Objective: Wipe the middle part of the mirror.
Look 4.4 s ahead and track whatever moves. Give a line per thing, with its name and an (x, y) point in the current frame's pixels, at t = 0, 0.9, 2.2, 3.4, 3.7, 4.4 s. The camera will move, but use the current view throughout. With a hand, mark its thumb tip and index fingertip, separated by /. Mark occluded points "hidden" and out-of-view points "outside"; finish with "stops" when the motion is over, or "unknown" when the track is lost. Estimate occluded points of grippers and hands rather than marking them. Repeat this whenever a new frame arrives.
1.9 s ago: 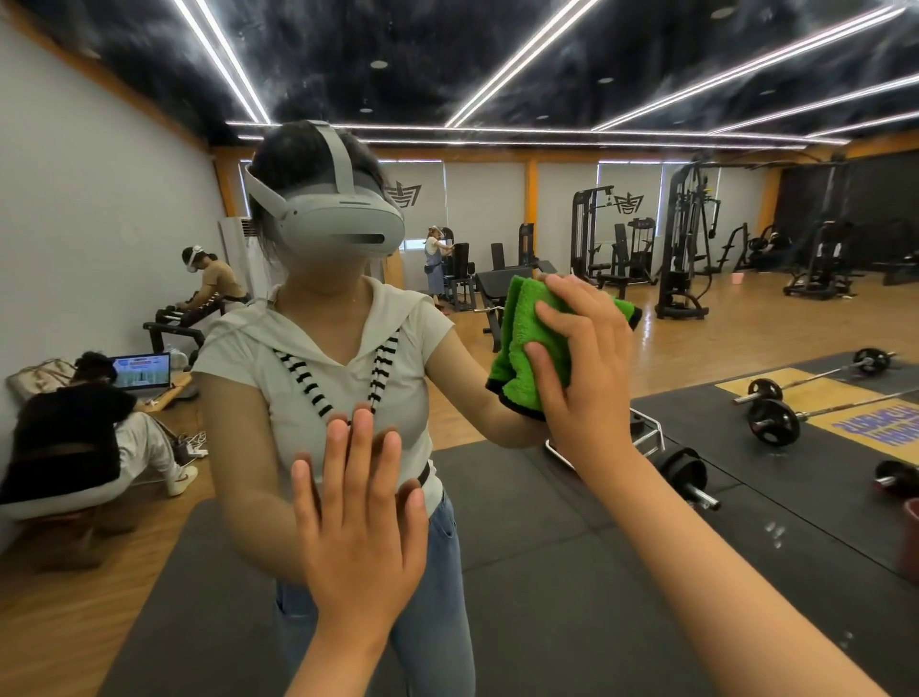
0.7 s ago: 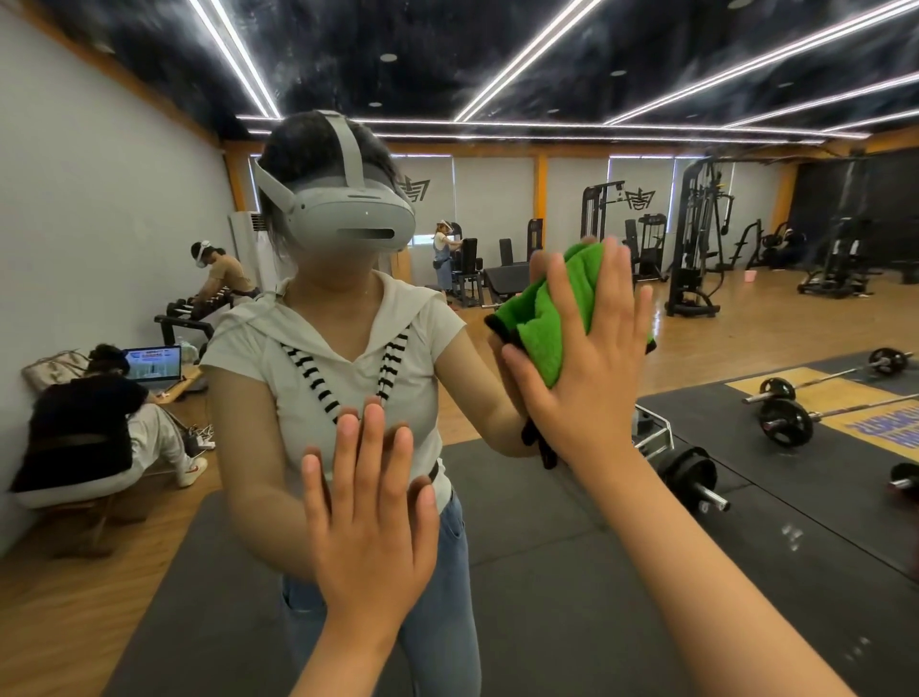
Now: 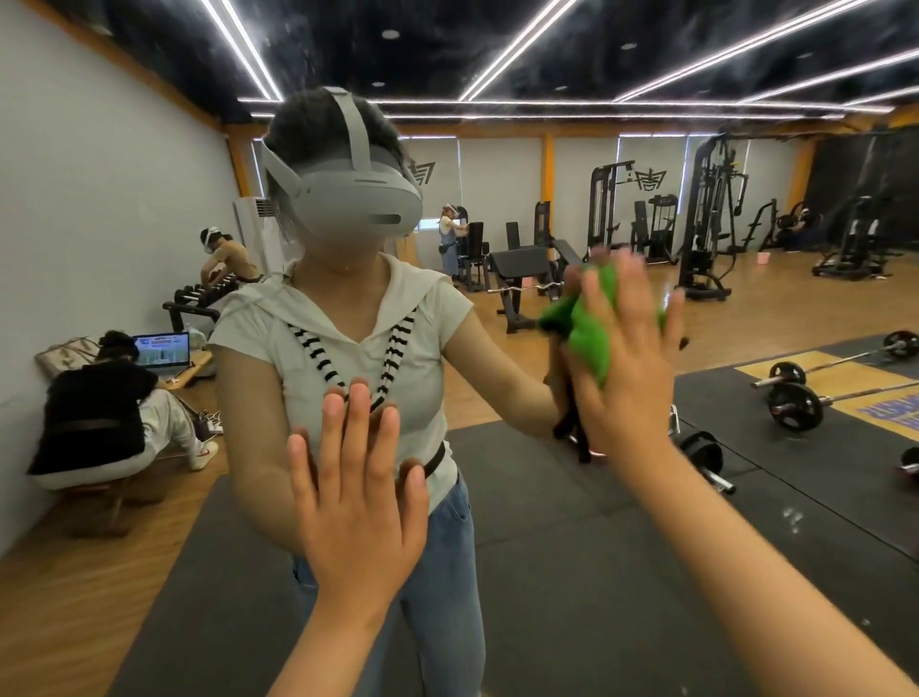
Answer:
green cloth with black trim: (606, 328) (568, 253) (633, 364) (713, 469) (730, 401) (710, 469)
left hand: (406, 456)/(376, 398) (407, 454)/(375, 398) (455, 452)/(441, 387) (632, 376)/(630, 321) stops
right hand: (566, 323)/(593, 255) (511, 260)/(542, 178) (597, 377)/(619, 299) (687, 493)/(688, 426) (700, 424)/(713, 351) (683, 488)/(682, 423)

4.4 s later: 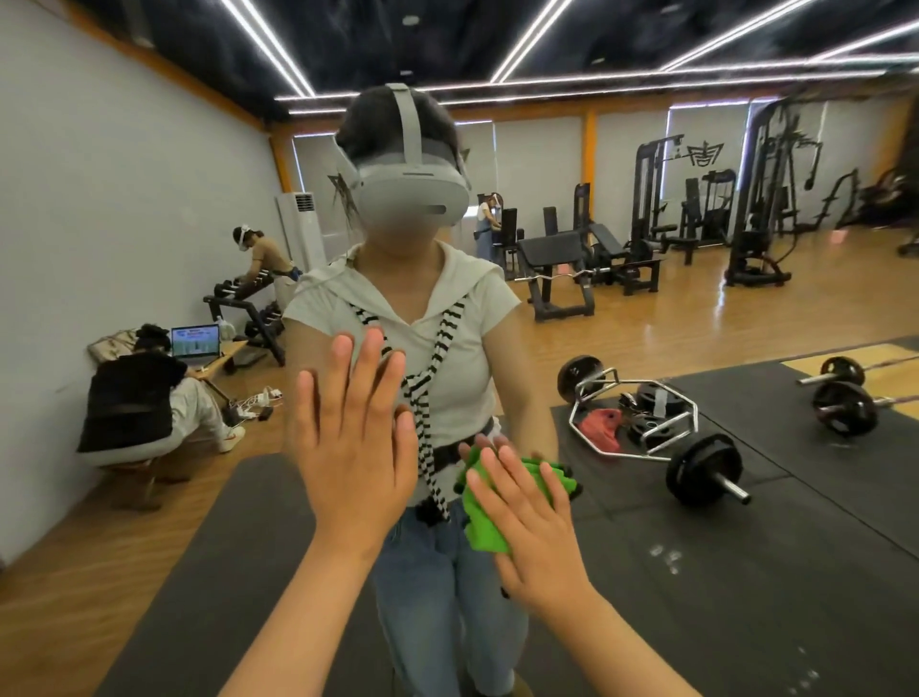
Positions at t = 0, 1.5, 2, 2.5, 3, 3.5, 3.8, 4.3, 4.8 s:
green cloth with black trim: (510, 503) (488, 296) (552, 246) (581, 269) (581, 388) (653, 383) (594, 401) (616, 359) (587, 383)
left hand: (397, 401)/(383, 339) (398, 402)/(384, 341) (396, 402)/(385, 341) (395, 404)/(385, 341) (405, 403)/(385, 340) (525, 397)/(502, 336) (524, 399)/(504, 344) (520, 402)/(494, 347) (520, 399)/(483, 350)
right hand: (493, 521)/(470, 452) (467, 315)/(450, 236) (525, 261)/(526, 174) (569, 293)/(584, 202) (560, 414)/(576, 325) (627, 401)/(668, 320) (571, 420)/(576, 340) (599, 386)/(607, 302) (567, 397)/(561, 328)

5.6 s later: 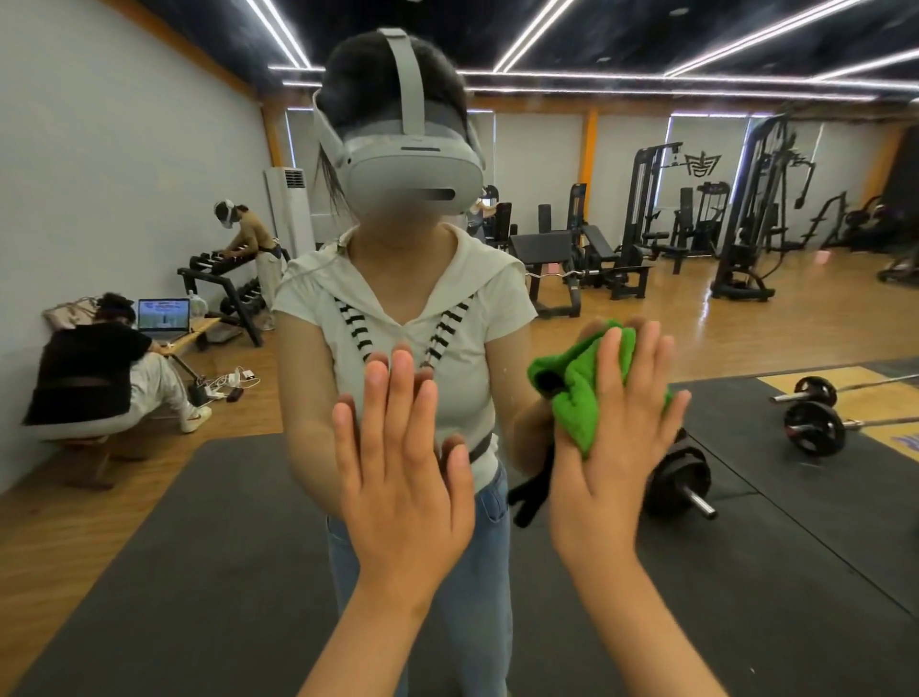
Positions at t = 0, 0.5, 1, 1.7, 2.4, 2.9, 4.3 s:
green cloth with black trim: (600, 388) (555, 345) (526, 291) (632, 161) (798, 150) (826, 196) (755, 434)
left hand: (446, 429)/(410, 370) (444, 429)/(413, 369) (447, 432)/(416, 371) (450, 428)/(415, 369) (602, 369)/(589, 286) (596, 382)/(587, 306) (592, 380)/(584, 309)
right hand: (573, 413)/(617, 321) (523, 375)/(559, 271) (504, 323)/(497, 224) (601, 210)/(638, 78) (779, 187)/(818, 61) (797, 213)/(867, 109) (721, 454)/(797, 394)

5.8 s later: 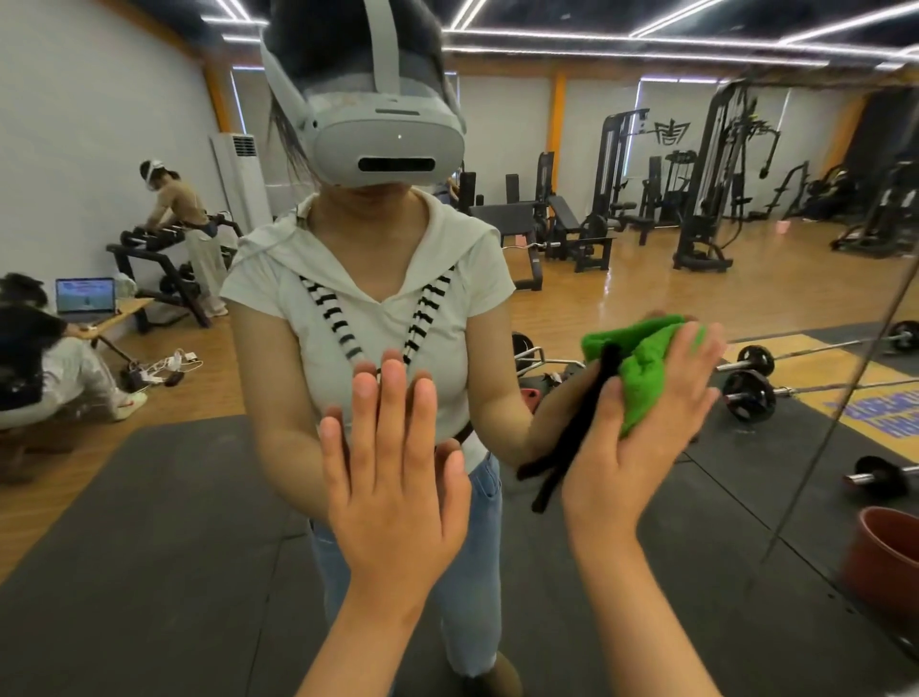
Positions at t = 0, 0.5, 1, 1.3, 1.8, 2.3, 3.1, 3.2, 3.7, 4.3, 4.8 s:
green cloth with black trim: (649, 374) (568, 306) (508, 221) (565, 130) (567, 197) (709, 186) (636, 351) (671, 329) (695, 380) (659, 452) (624, 467)
left hand: (443, 438)/(406, 371) (445, 439)/(410, 368) (447, 442)/(414, 371) (446, 442)/(410, 369) (445, 445)/(409, 370) (559, 360)/(535, 268) (553, 360)/(539, 271) (537, 375)/(515, 282) (496, 391)/(473, 312) (495, 390)/(465, 317) (494, 389)/(461, 315)
right hand: (619, 374)/(694, 327) (531, 321)/(589, 231) (482, 246)/(494, 134) (538, 136)/(599, 15) (547, 225)/(572, 109) (693, 206)/(736, 95) (609, 368)/(631, 290) (654, 349)/(679, 265) (663, 394)/(730, 328) (624, 460)/(698, 411) (584, 481)/(651, 415)

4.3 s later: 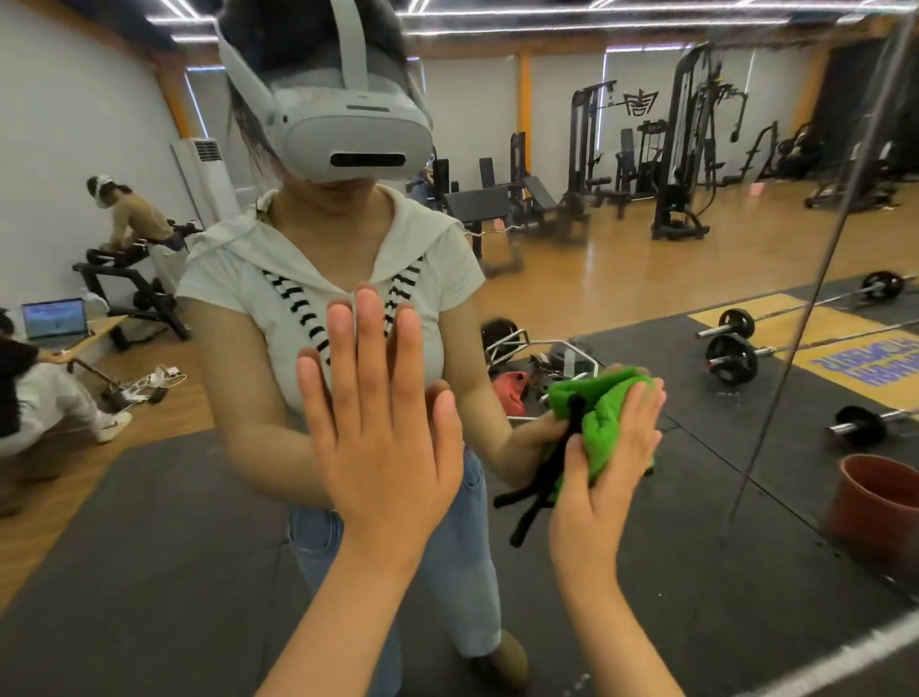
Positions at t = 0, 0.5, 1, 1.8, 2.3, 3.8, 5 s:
green cloth with black trim: (609, 424) (575, 442) (636, 418) (756, 354) (735, 302) (715, 76) (692, 400)
left hand: (432, 377)/(384, 305) (429, 377)/(380, 303) (586, 417)/(597, 337) (568, 399)/(573, 333) (578, 403)/(588, 333) (587, 409)/(578, 335) (592, 405)/(579, 335)
right hand: (577, 434)/(643, 380) (539, 460)/(595, 388) (600, 431)/(661, 372) (724, 374)/(793, 313) (700, 316)/(759, 245) (700, 103)/outside (667, 421)/(723, 351)

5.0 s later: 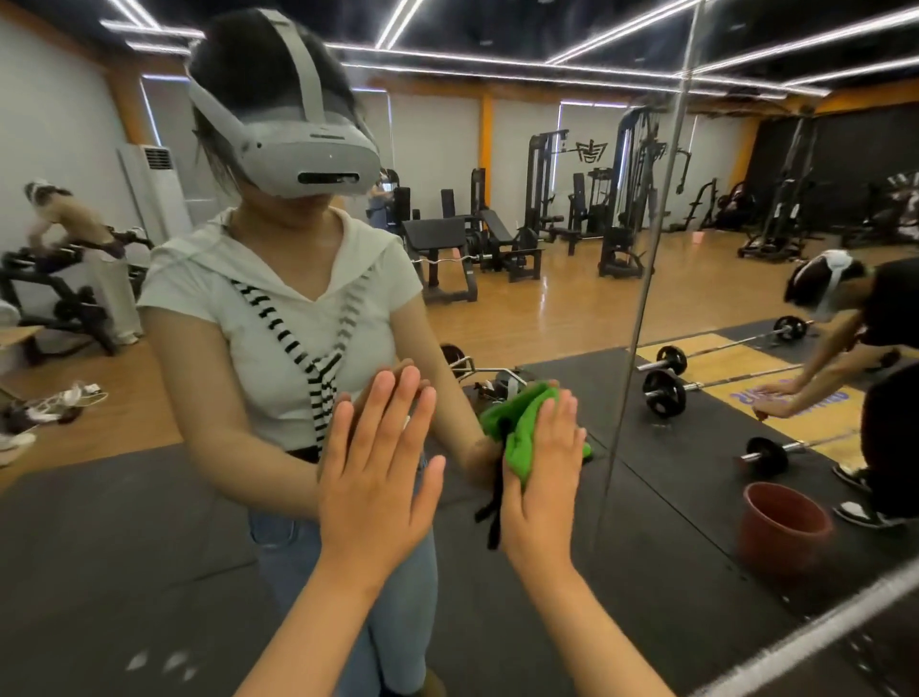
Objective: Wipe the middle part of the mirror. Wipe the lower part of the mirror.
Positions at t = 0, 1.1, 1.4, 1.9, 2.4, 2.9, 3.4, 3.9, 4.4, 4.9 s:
green cloth with black trim: (534, 434) (543, 525) (544, 531) (536, 532) (530, 534) (535, 531) (578, 538) (573, 536) (579, 536) (551, 523)
left hand: (431, 438)/(417, 373) (535, 575)/(505, 516) (550, 548)/(536, 544) (501, 542)/(506, 560) (552, 541)/(536, 496) (577, 509)/(542, 484) (584, 493)/(555, 473) (579, 505)/(549, 516) (605, 502)/(546, 512) (557, 500)/(539, 491)
right hand: (517, 453)/(555, 390) (532, 561)/(542, 514) (562, 556)/(552, 515) (579, 566)/(551, 532) (591, 517)/(564, 499) (577, 462)/(558, 440) (595, 457)/(560, 437) (590, 455)/(563, 439) (594, 453)/(565, 437) (601, 456)/(566, 439)

